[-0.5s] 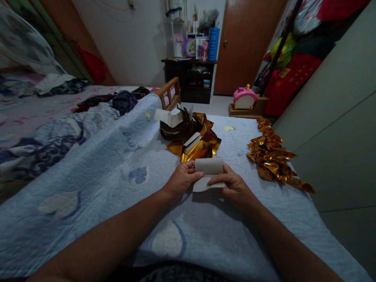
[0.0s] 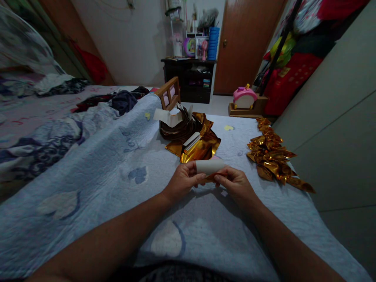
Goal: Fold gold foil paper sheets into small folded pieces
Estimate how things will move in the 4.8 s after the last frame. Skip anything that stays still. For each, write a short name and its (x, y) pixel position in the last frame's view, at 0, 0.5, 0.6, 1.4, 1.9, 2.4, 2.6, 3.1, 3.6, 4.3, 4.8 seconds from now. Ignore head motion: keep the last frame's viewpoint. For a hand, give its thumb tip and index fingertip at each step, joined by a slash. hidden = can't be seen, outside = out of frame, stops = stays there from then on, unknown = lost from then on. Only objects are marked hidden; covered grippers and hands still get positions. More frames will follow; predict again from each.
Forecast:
right hand: (214, 176)/(216, 180) (214, 174)/(217, 180) (214, 174)/(217, 181) (214, 173)/(219, 175) (214, 173)/(220, 175) (214, 173)/(220, 175) (214, 173)/(223, 165) (216, 173)/(217, 174) (213, 175)/(211, 174) (214, 178)/(210, 172) (219, 173)/(217, 180)

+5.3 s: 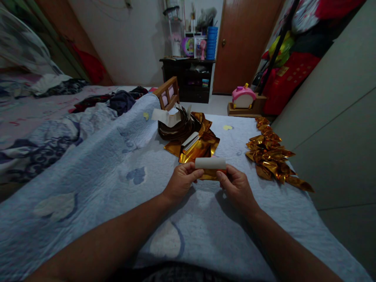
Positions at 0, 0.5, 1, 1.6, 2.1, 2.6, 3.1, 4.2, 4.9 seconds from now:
gold foil sheet with white backing: (210, 168) (207, 170) (208, 176) (208, 180) (205, 180) (207, 180) (209, 179) (209, 179) (204, 183)
left hand: (205, 171)/(204, 170) (204, 174)/(204, 168) (202, 179)/(201, 165) (204, 181)/(205, 186) (202, 185)/(200, 182) (200, 186)/(201, 182) (198, 186)/(204, 182) (203, 180)/(204, 182) (198, 182)/(203, 184)
right hand: (217, 172)/(215, 175) (216, 171)/(217, 177) (218, 177)/(217, 170) (214, 178)/(211, 183) (203, 182)/(209, 180) (211, 183)/(212, 171) (224, 182)/(218, 163) (219, 182)/(215, 183) (209, 191)/(206, 193)

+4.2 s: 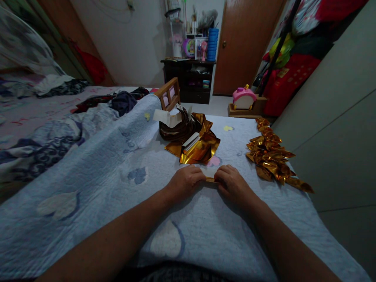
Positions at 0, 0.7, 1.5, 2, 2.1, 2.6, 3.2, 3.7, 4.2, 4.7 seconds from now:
left hand: (203, 180)/(205, 183) (199, 182)/(203, 184) (207, 186)/(205, 189) (206, 183)/(204, 188) (206, 183)/(203, 188) (206, 183)/(203, 187) (205, 184)/(201, 185) (205, 185)/(202, 185) (204, 186)/(202, 185) (203, 186)/(204, 171)
right hand: (220, 182)/(215, 183) (210, 191)/(206, 193) (210, 183)/(212, 188) (211, 182)/(213, 188) (211, 182)/(213, 187) (210, 182)/(213, 187) (210, 182)/(213, 186) (209, 182)/(211, 183) (209, 183)/(210, 178) (218, 183)/(215, 174)

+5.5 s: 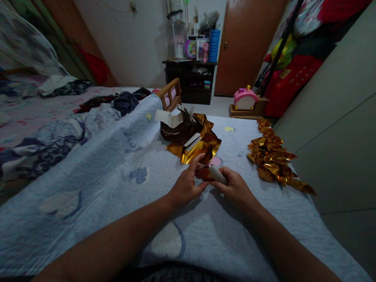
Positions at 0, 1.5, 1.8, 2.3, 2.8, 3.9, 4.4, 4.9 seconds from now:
gold foil sheet with white backing: (210, 174) (209, 187) stops
left hand: (210, 184)/(207, 157) (207, 180)/(208, 172) (207, 180)/(207, 174) (206, 179)/(209, 180) stops
right hand: (212, 183)/(212, 179) (214, 177)/(216, 179) (215, 180)/(213, 180) (214, 178)/(215, 179) (215, 178)/(213, 180) (212, 184)/(208, 185) (212, 184)/(210, 186) (212, 184)/(211, 187)

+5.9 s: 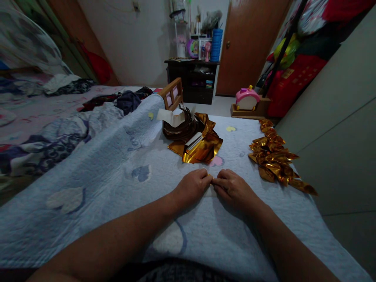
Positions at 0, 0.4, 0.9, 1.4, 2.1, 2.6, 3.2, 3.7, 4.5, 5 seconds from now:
left hand: (210, 182)/(209, 185) (210, 183)/(209, 184) (210, 183)/(208, 184) (210, 185)/(210, 184) (210, 186)/(210, 185) (214, 182)/(211, 184) (212, 181)/(213, 182) (212, 181)/(213, 182) (212, 181)/(212, 181) (211, 181)/(213, 174)
right hand: (215, 186)/(212, 188) (217, 184)/(211, 186) (217, 185)/(213, 189) (216, 184)/(212, 188) (216, 180)/(213, 180) (215, 178)/(213, 179) (217, 178)/(213, 177) (216, 177)/(215, 168) (218, 179)/(216, 163) (217, 180)/(218, 177)

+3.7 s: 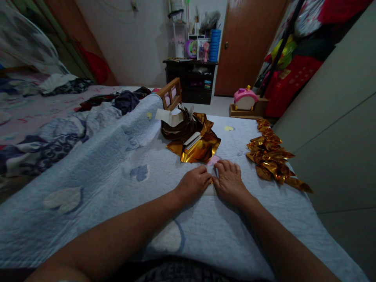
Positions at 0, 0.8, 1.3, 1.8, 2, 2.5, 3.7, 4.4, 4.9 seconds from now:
gold foil sheet with white backing: (210, 186) (211, 186) (210, 183) (208, 188) (207, 184) (208, 188) (214, 178) (213, 186) (214, 187)
left hand: (210, 180)/(211, 181) (210, 180)/(211, 180) (209, 180)/(211, 173) (212, 180)/(211, 180) (211, 175)/(210, 176) (213, 178)/(209, 182) (210, 176)/(212, 171) (208, 184)/(210, 184) (209, 188)/(213, 189)
right hand: (214, 176)/(213, 167) (216, 178)/(214, 163) (215, 179)/(216, 176) (216, 177)/(215, 179) (214, 176)/(214, 179) (213, 177)/(214, 184) (210, 181)/(213, 169) (216, 177)/(215, 173) (217, 178)/(216, 176)

